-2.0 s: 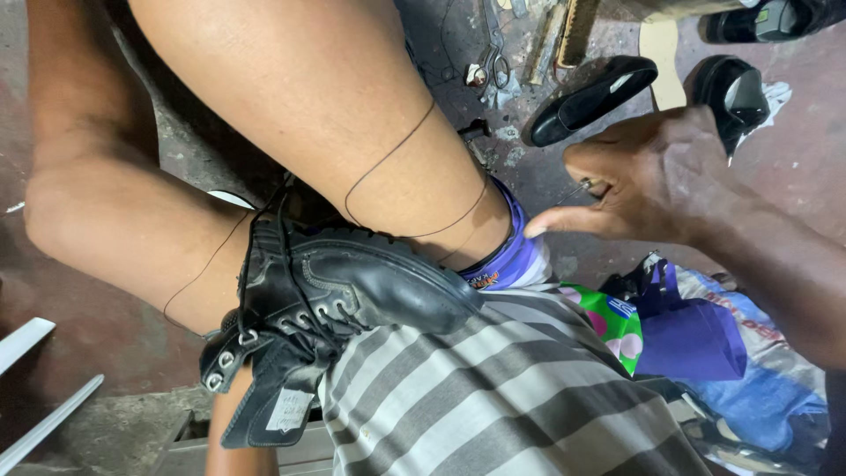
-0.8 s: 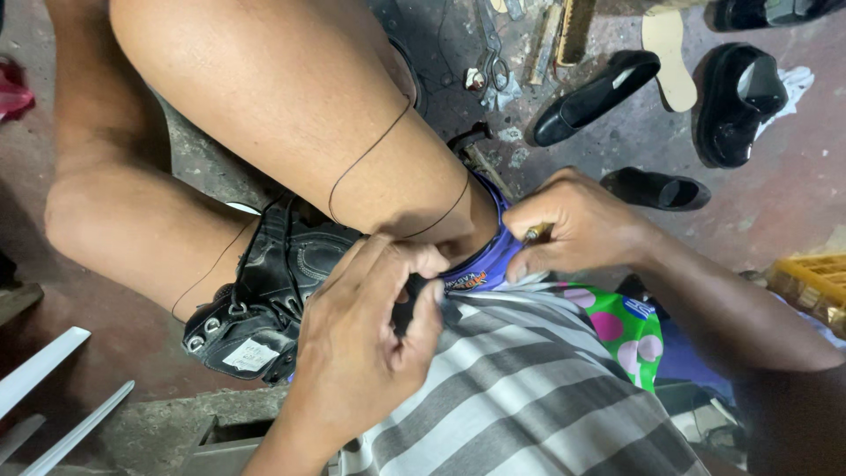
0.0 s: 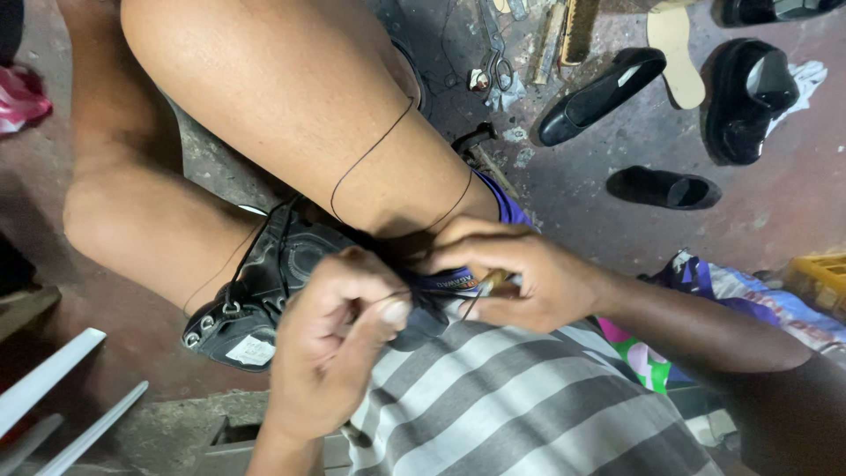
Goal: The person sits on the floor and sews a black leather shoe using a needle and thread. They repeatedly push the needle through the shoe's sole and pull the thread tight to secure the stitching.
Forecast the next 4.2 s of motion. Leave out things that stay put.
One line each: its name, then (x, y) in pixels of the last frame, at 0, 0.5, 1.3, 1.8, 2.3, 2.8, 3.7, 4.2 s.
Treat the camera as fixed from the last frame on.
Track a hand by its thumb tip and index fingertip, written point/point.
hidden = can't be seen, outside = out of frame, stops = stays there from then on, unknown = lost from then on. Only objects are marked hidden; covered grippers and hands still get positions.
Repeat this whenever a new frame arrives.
black leather lace-up boot: (291, 280) (307, 326) (282, 305) (292, 297) (288, 289) (288, 296) (330, 290) (323, 289)
wooden-handled stitching awl: (489, 283) (448, 288) (559, 252) (581, 159) (541, 222) (497, 290) (462, 259) (474, 255)
black sewing thread: (416, 284) (294, 367) (483, 289) (470, 242) (473, 237) (452, 198) (196, 287) (190, 291)
left hand: (398, 303)/(388, 299) (237, 398)/(233, 372) (422, 320)/(431, 232) (485, 343)/(428, 200) (486, 319)/(418, 179) (428, 338)/(410, 255) (284, 356)/(274, 321) (241, 342)/(230, 373)
right hand: (467, 309)/(441, 272) (418, 318)/(398, 310) (539, 289)/(532, 294) (551, 163)/(547, 158) (592, 227)/(565, 209) (503, 326)/(470, 256) (435, 324)/(417, 239) (438, 322)/(427, 240)

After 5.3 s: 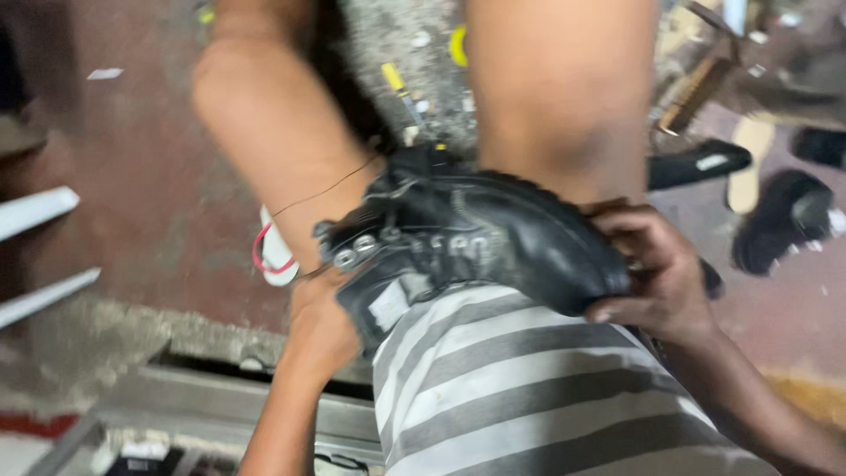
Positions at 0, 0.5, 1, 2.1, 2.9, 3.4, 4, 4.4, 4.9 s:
black leather lace-up boot: (463, 251) (422, 247) (373, 256) (378, 253) (407, 246) (394, 245) (425, 261) (447, 229) (460, 226)
wooden-handled stitching awl: (632, 262) (588, 274) (579, 289) (616, 301) (583, 276) (693, 287) (556, 294) (619, 248) (650, 226)
black sewing thread: (297, 205) (295, 182) (513, 235) (512, 236) (514, 239) (539, 226) (586, 222) (586, 213) (579, 219)
left hand: (377, 299)/(386, 261) (352, 278)/(348, 256) (338, 288)/(334, 277) (336, 278)/(333, 268) (345, 278)/(343, 267) (366, 285)/(366, 272) (362, 309)/(369, 285) (558, 342)/(520, 231) (477, 329)/(465, 261)
right hand: (587, 315)/(594, 223) (543, 328)/(540, 232) (585, 308)/(551, 236) (617, 314)/(569, 256) (566, 312)/(555, 274) (651, 298)/(652, 303) (531, 291)/(554, 297) (607, 257)/(606, 278) (634, 196)/(633, 222)

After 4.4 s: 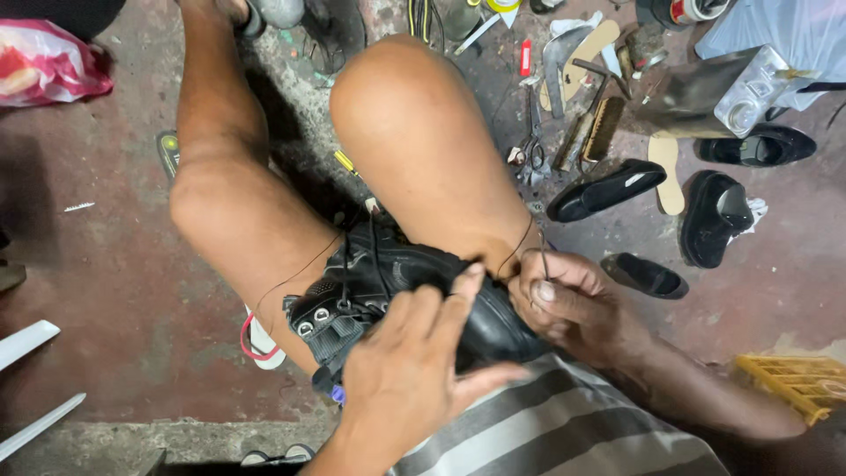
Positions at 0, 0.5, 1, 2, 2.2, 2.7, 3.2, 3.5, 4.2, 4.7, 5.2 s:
black leather lace-up boot: (403, 284) (416, 279) (434, 277) (388, 344) (398, 342) (409, 336) (388, 289) (401, 276) (398, 253) (392, 258) (401, 287)
wooden-handled stitching awl: (546, 275) (560, 255) (609, 216) (510, 336) (486, 365) (466, 369) (497, 327) (538, 321) (532, 314) (542, 317) (553, 320)
left hand: (507, 366)/(458, 278) (444, 366)/(423, 309) (386, 352)/(358, 306) (360, 399)/(367, 377) (371, 402)/(383, 374) (386, 403)/(419, 357) (480, 317)/(474, 303) (467, 285)/(497, 281) (519, 258)/(505, 261) (518, 253)/(504, 255) (288, 300)/(258, 302)
right hand: (537, 285)/(542, 302) (543, 233)/(549, 253) (588, 213)/(574, 224) (606, 249)/(587, 235) (517, 362)/(474, 353) (514, 375)/(469, 361) (531, 337)/(504, 311) (560, 328)/(523, 317) (549, 317)/(544, 308) (531, 313)/(531, 293) (546, 332)/(537, 299)

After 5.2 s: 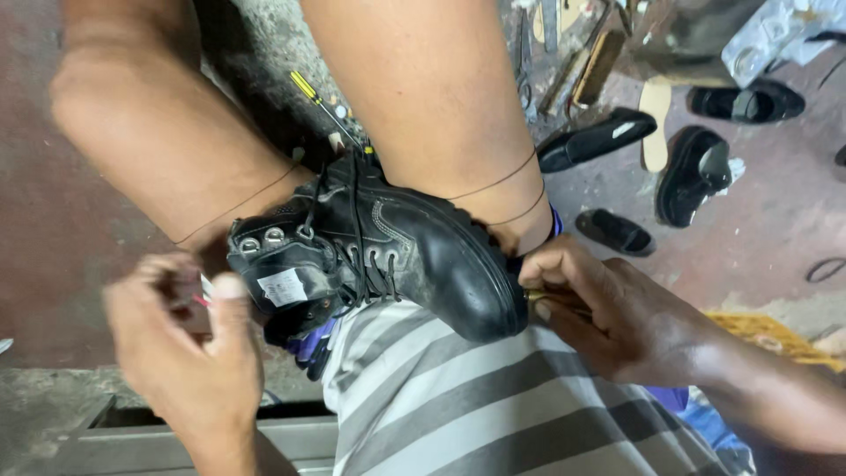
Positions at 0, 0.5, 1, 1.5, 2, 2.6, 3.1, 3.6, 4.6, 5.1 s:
black leather lace-up boot: (377, 258) (271, 329) (342, 277) (402, 261) (361, 258) (333, 236) (436, 172) (402, 224) (388, 235) (376, 245)
wooden-handled stitching awl: (549, 297) (572, 208) (572, 208) (572, 208) (572, 208) (572, 208) (572, 208) (572, 207) hidden hidden
black sewing thread: (509, 196) (509, 196) (509, 196) (193, 260) (226, 238) (231, 235) (216, 229) (220, 216) (194, 222) (195, 213)
left hand: (237, 273)/(198, 274) (306, 324)/(272, 366) (194, 374)/(210, 366) (181, 343)/(164, 331) (331, 309)/(318, 301) (341, 332)/(341, 318) (355, 307)/(357, 277) (318, 290)/(304, 257) (347, 255)/(341, 232) (293, 296)/(292, 285)
right hand: (540, 311)/(533, 275) (524, 289)/(526, 220) (387, 357)/(361, 259) (454, 360)/(424, 270) (431, 374)/(399, 284) (390, 413)/(328, 340) (374, 399)/(316, 377) (583, 212)/(557, 201) (597, 255)/(545, 206) (597, 249)/(540, 202)

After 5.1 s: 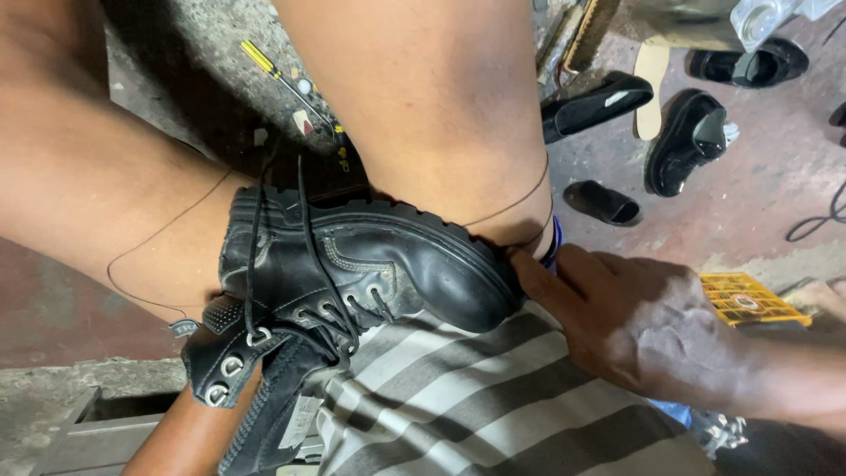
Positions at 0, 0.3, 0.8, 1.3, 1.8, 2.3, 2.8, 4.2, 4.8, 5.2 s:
black leather lace-up boot: (344, 288) (348, 284) (352, 279) (367, 278) (363, 284) (367, 280) (361, 273) (348, 294) (364, 265) (326, 306)
wooden-handled stitching awl: hidden hidden hidden (545, 269) (558, 232) (575, 208) (609, 213) (613, 256) (576, 276) (555, 288)
black sewing thread: (145, 241) (148, 235) (141, 233) (485, 200) (505, 217) (500, 218) (509, 227) (552, 238) (240, 266) (345, 263)
left hand: (264, 317)/(263, 304) (261, 316)/(260, 305) (257, 308)/(254, 296) (270, 291)/(265, 277) (286, 285)/(279, 271) (276, 295)/(266, 280) (34, 408)/(25, 399) (508, 318)/(546, 228) (537, 345)/(557, 231) (510, 345)/(502, 195)
right hand: (581, 302)/(520, 253) (576, 313)/(523, 258) (571, 279)/(534, 237) (542, 316)/(551, 259) (536, 297)/(565, 232) (536, 264)/(581, 216) (566, 265)/(639, 210) (580, 297)/(565, 302) (326, 309)/(315, 294) (369, 267)/(341, 247)

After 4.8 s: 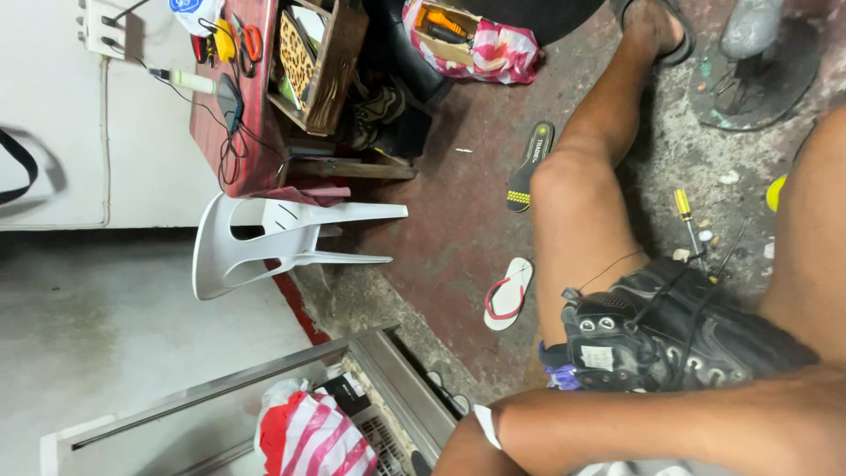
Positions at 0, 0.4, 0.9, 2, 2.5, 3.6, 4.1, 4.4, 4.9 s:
black leather lace-up boot: (674, 337) (639, 333) (636, 304) (655, 335) (639, 343) (626, 354) (626, 342) (642, 355) (649, 357)
wooden-handled stitching awl: outside outside outside outside (837, 474) outside (814, 472) (837, 473) outside
black sewing thread: (608, 271) (682, 317) (812, 398) (819, 428) (585, 250) hidden (453, 268) (497, 254) (528, 263)
left hand: outside (821, 467)/outside (842, 451)/outside (513, 260)/(514, 261) (515, 306)/(538, 285) (548, 351)/(560, 329) (421, 246)/(407, 262) (468, 262)/(459, 258) (556, 341)/(561, 337)
right hand: (638, 335)/(635, 322) (694, 335)/(683, 307) outside outside outside/(793, 408) (721, 475)/(790, 407) (731, 468)/(799, 417) outside/(809, 415) outside/(818, 419)

